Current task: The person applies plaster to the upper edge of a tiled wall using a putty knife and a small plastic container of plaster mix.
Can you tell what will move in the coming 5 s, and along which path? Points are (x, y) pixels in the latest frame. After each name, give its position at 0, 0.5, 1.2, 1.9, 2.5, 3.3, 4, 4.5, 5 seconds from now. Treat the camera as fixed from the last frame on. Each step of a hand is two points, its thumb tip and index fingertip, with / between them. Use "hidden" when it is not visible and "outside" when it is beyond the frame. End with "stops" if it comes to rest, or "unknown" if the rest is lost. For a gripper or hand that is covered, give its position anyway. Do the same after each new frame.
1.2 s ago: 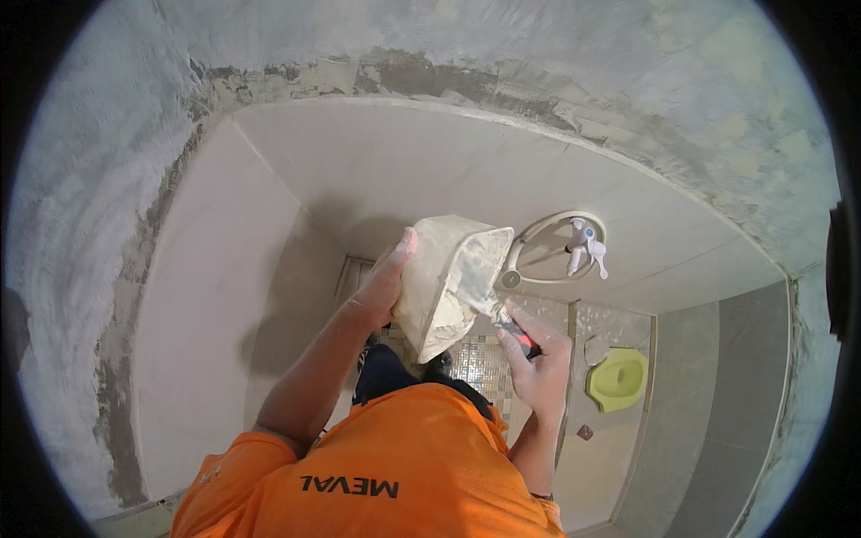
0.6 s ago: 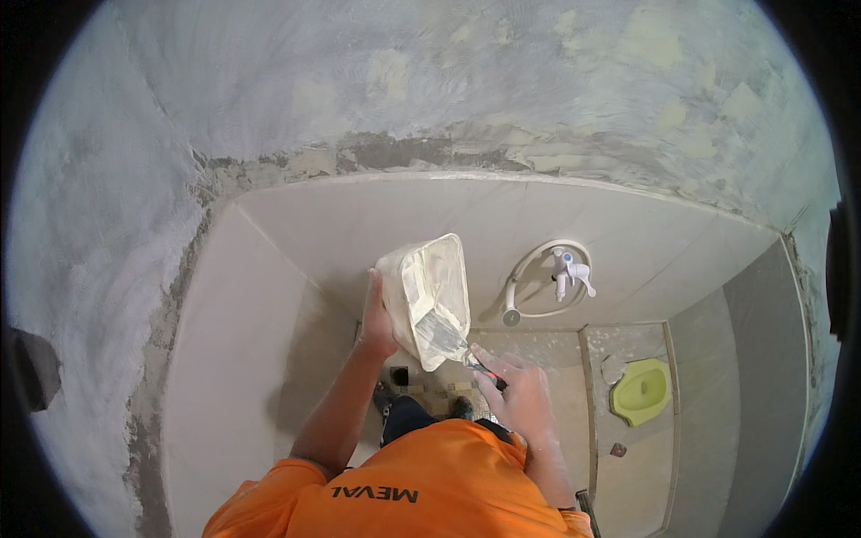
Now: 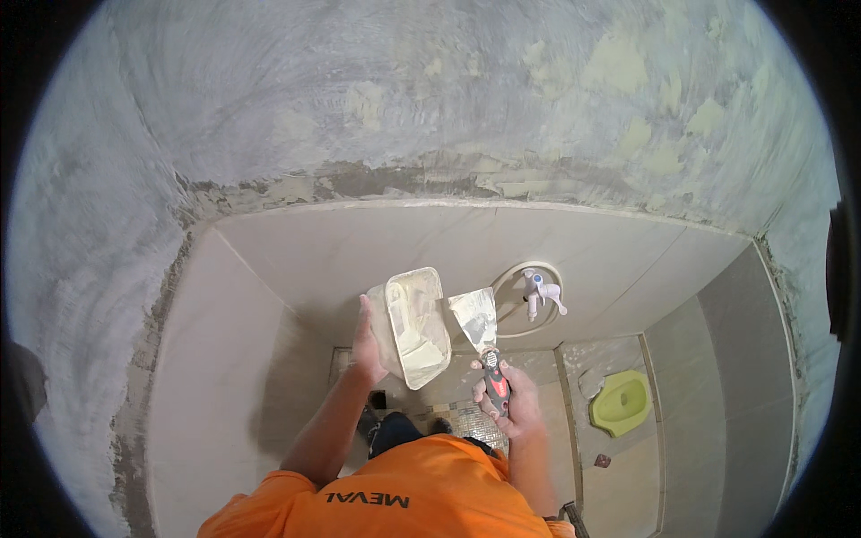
white plastic plaster container: (412, 327) (441, 293) (315, 297) (297, 289) (266, 293) (297, 279) (271, 293) (285, 297) (303, 279)
putty knife with red and black handle: (486, 346) (484, 313) (393, 210) (466, 207) (322, 213) (481, 223) (385, 222) (428, 202) (457, 204)
left hand: (359, 297)/(401, 291) (389, 268)/(429, 268) (267, 290)/(303, 272) (255, 282)/(283, 268) (228, 290)/(251, 272) (255, 272)/(282, 257) (229, 292)/(254, 274) (245, 292)/(269, 276) (264, 266)/(288, 255)
right hand: (506, 361)/(477, 366) (497, 327)/(488, 324) (408, 221)/(415, 207) (472, 215)/(498, 233) (330, 220)/(354, 226) (487, 234)/(504, 247) (392, 238)/(401, 237) (435, 214)/(452, 213) (459, 207)/(485, 230)

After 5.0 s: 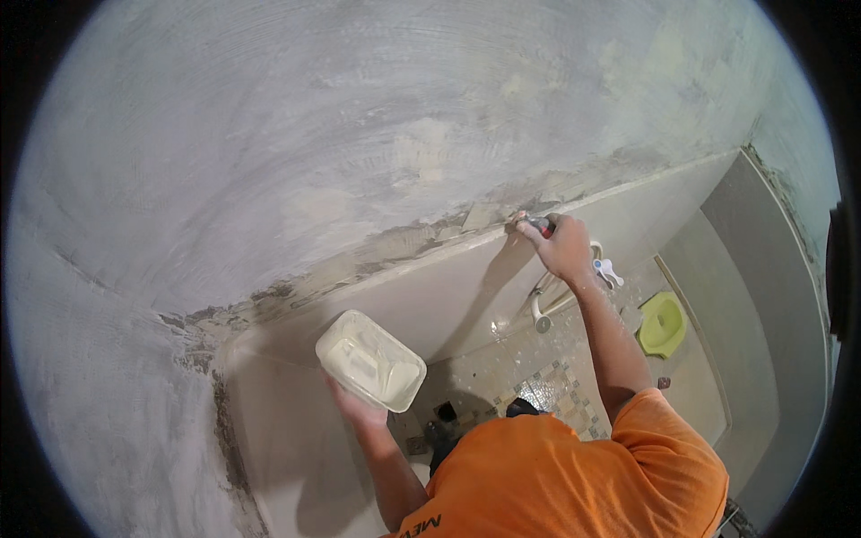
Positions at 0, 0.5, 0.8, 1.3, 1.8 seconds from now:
white plastic plaster container: (371, 360) (411, 345) (411, 359) (409, 365) (424, 371)
putty knife with red and black handle: (513, 221) (587, 268) (474, 377) (464, 395) (440, 394)
left hand: (323, 368)/(338, 340) (351, 345)/(381, 318) (348, 358)/(380, 332) (343, 374)/(372, 341) (356, 374)/(390, 339)
right hand: (521, 225)/(548, 238) (593, 296)/(596, 299) (511, 387)/(501, 365) (497, 407)/(477, 385) (472, 418)/(461, 392)

